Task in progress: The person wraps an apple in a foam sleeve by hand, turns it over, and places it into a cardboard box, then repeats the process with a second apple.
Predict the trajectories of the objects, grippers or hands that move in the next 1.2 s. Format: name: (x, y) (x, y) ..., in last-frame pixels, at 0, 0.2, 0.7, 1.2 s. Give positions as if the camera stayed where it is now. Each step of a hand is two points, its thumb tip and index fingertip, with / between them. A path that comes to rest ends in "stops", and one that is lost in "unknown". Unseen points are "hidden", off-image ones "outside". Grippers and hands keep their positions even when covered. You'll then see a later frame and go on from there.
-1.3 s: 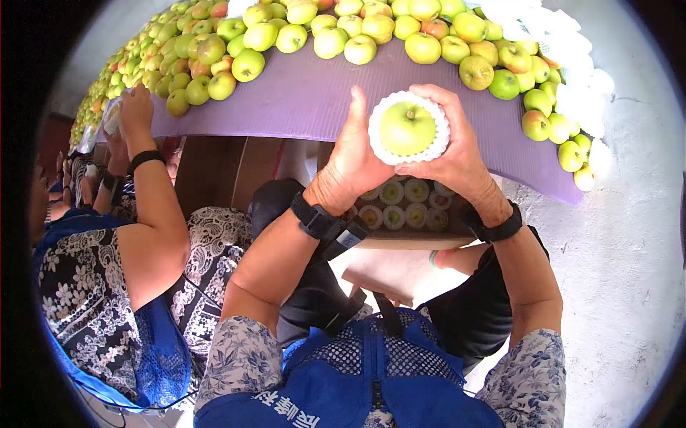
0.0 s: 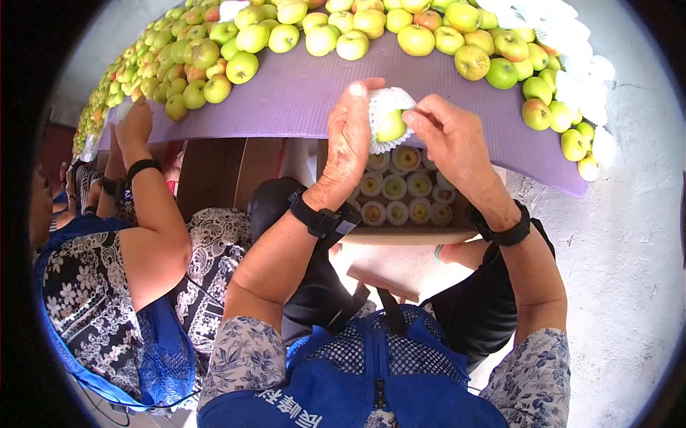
left hand: (355, 83)/(384, 85) (367, 90)/(382, 86) (371, 90)/(363, 68) (367, 92)/(375, 99)

